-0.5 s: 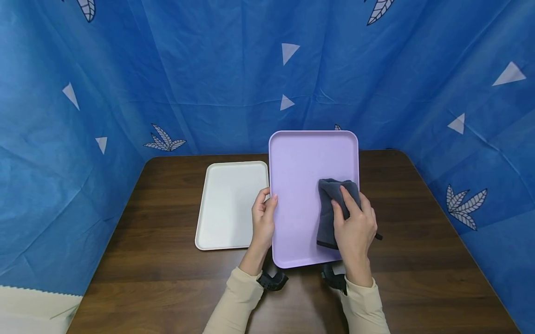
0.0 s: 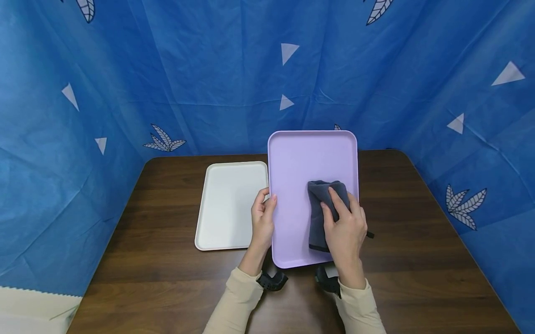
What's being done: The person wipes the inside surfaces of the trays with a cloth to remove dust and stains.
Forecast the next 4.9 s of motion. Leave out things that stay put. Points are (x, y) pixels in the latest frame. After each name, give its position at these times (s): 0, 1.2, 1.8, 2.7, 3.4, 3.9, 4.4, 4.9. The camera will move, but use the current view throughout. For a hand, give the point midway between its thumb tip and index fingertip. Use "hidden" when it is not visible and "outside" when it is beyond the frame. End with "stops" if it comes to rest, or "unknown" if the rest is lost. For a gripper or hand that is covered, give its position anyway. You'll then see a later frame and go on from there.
dark gray cloth: (328, 212) (297, 215) (313, 214) (336, 214) (320, 216) (306, 218) (297, 220) (305, 219)
right hand: (328, 197) (290, 202) (309, 200) (338, 199) (319, 202) (302, 205) (291, 207) (301, 206)

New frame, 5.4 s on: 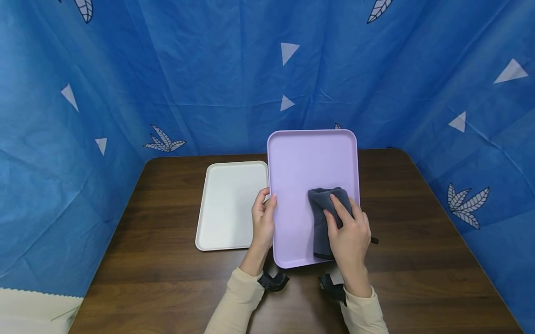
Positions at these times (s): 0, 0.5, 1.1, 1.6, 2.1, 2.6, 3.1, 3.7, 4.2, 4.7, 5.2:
dark gray cloth: (330, 220) (338, 220) (330, 221) (314, 223) (301, 227) (301, 228) (315, 226) (337, 224) (337, 225) (326, 228) (309, 233)
right hand: (330, 205) (339, 204) (330, 207) (311, 210) (293, 216) (294, 216) (311, 213) (337, 210) (338, 211) (326, 214) (304, 220)

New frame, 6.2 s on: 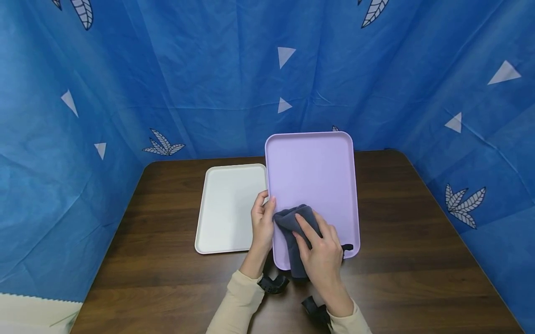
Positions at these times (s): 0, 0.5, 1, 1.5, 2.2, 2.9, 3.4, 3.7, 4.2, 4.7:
dark gray cloth: (300, 238) (315, 234) (337, 231) (336, 232) (322, 235) (298, 243) (297, 245) (301, 243) (321, 238) (335, 236)
right hand: (295, 225) (312, 220) (337, 217) (336, 218) (321, 222) (292, 232) (289, 233) (296, 232) (319, 224) (335, 222)

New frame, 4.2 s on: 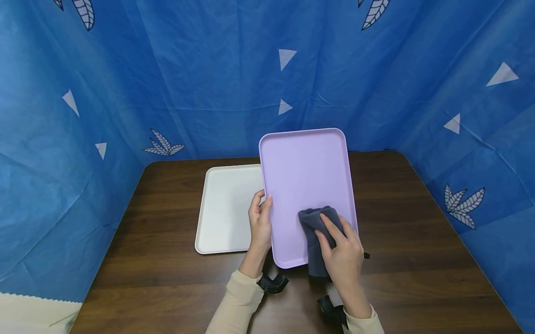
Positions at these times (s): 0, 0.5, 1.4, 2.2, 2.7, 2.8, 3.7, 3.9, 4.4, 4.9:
dark gray cloth: (322, 238) (335, 236) (325, 241) (302, 249) (300, 252) (301, 252) (323, 247) (331, 244) (337, 244) (331, 247)
right hand: (320, 225) (336, 222) (324, 227) (295, 237) (291, 242) (292, 242) (320, 233) (330, 231) (338, 230) (330, 233)

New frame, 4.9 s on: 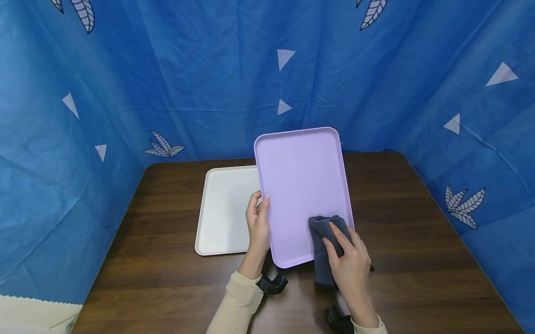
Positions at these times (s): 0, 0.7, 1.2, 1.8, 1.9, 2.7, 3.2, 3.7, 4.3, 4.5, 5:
dark gray cloth: (329, 248) (310, 256) (299, 262) (302, 262) (304, 261) (332, 252) (339, 252) (336, 253) (324, 256) (319, 259) (304, 266)
right hand: (329, 233) (305, 245) (291, 251) (294, 251) (297, 250) (331, 238) (339, 236) (336, 238) (323, 242) (316, 246) (296, 254)

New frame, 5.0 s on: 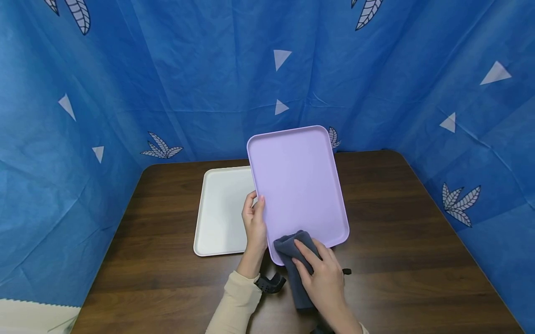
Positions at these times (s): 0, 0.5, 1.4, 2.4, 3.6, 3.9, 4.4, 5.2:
purple tray: (298, 194) (296, 193) (299, 195) (299, 195) (305, 201) (312, 202) stops
dark gray cloth: (302, 265) (297, 267) (309, 266) (340, 254) (384, 239) (382, 240) (378, 242) hidden
left hand: (262, 194) (260, 194) (264, 195) (265, 195) (271, 195) (279, 193) stops
right hand: (294, 253) (286, 257) (301, 255) (337, 239) (388, 223) (387, 225) (383, 226) unknown

